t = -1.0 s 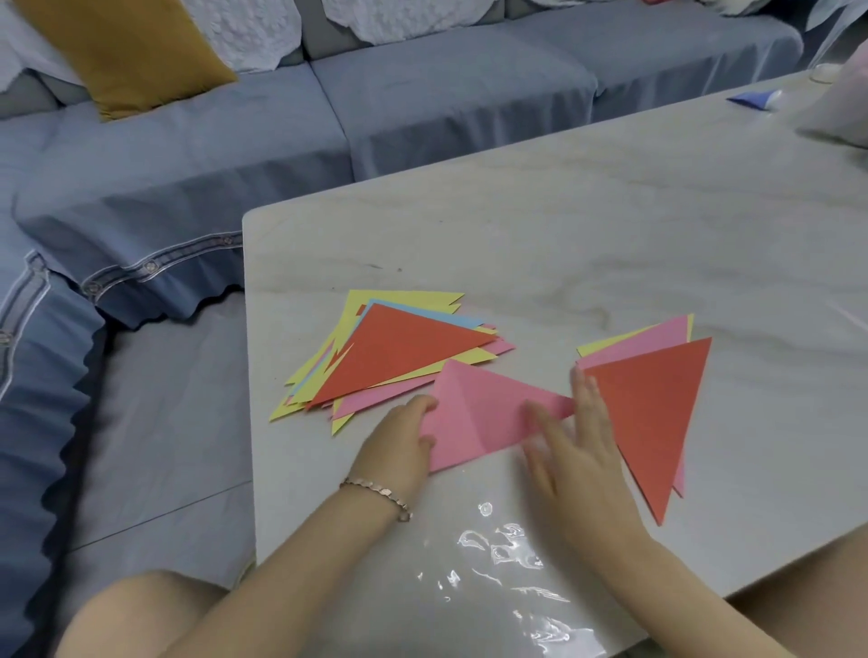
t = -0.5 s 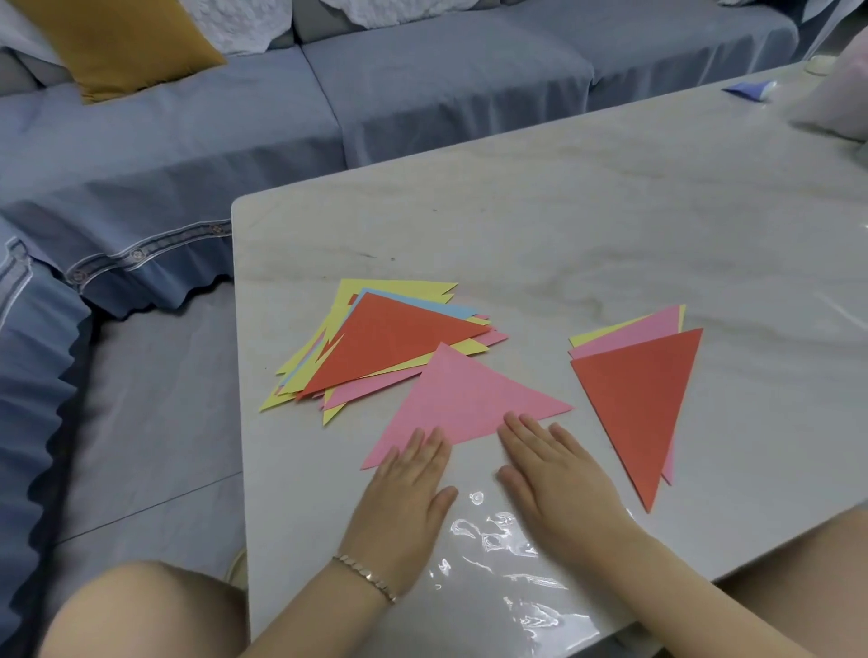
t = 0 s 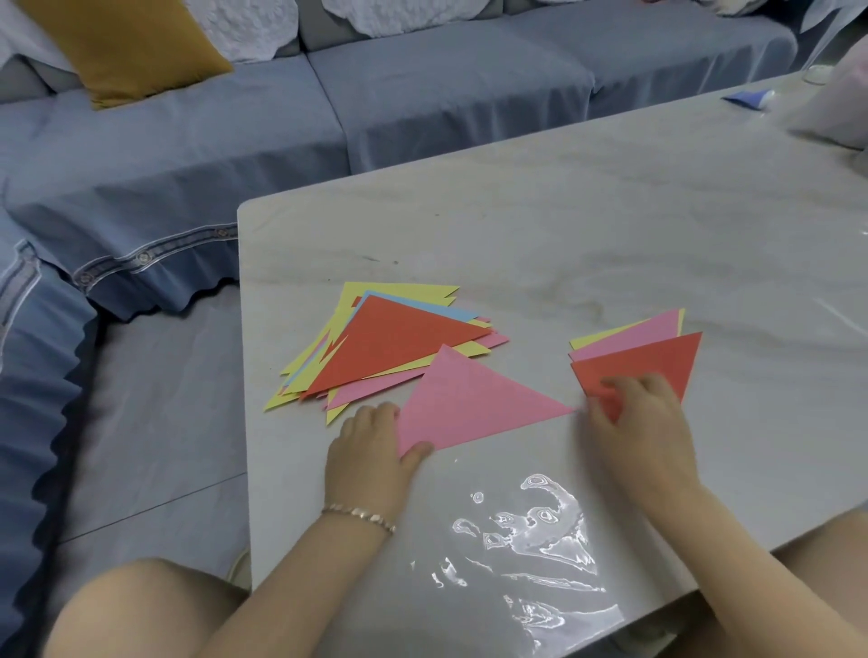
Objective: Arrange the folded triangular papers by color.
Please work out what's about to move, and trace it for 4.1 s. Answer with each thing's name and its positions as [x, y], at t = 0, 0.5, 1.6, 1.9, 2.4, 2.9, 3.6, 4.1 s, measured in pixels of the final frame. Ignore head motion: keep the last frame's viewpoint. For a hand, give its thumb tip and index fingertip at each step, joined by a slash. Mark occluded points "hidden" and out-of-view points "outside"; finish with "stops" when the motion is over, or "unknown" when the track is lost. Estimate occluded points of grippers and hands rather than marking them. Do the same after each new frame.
pink folded paper triangle: [461, 404] [479, 384] [401, 344] stops
red folded paper triangle: [647, 372] [641, 384] [462, 415] [455, 417] [458, 418] [492, 434] [381, 348] [381, 348]
pink folded paper triangle: [643, 335] [643, 335] [643, 335] [643, 335] [643, 335] [624, 367] [490, 401] [491, 410]
left hand: [430, 434]/[398, 407] [426, 411]/[415, 417] [431, 438]/[427, 384] [456, 481]/[450, 428] [429, 454]/[397, 411] [436, 447]/[421, 443] [478, 444]/[470, 444] [430, 452]/[414, 434]
right hand: [596, 398]/[603, 388] [616, 401]/[676, 385] [476, 476]/[476, 461] [486, 477]/[495, 456] [583, 414]/[570, 416] [615, 394]/[650, 391] [498, 439]/[499, 480] [565, 472]/[565, 458]

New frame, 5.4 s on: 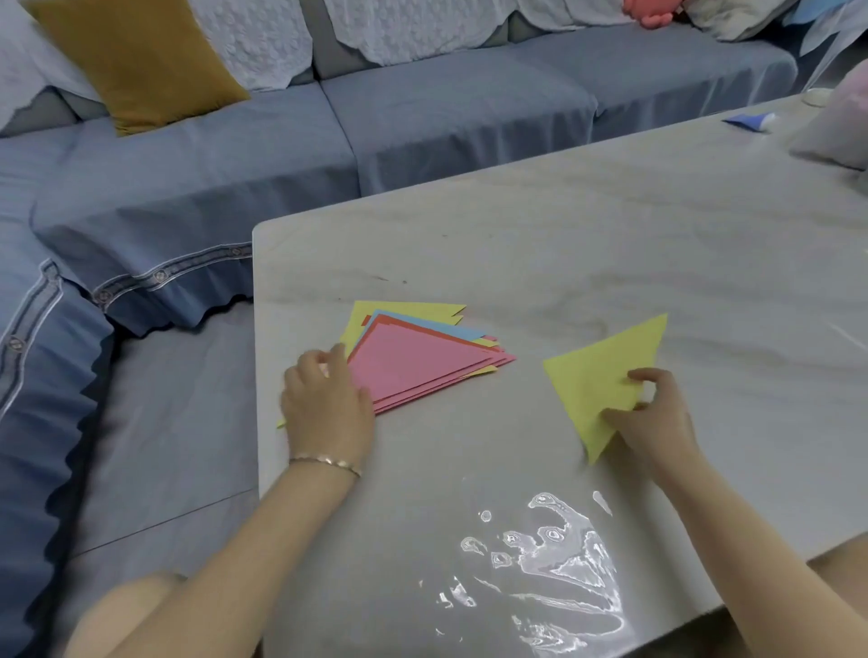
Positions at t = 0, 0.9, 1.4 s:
yellow folded paper triangle: [601, 379] [477, 441] [473, 437]
left hand: [352, 389]/[336, 356] [444, 502]/[425, 454] [434, 478]/[409, 440]
right hand: [613, 414]/[628, 376] [512, 509]/[524, 469] [556, 432]/[546, 424]

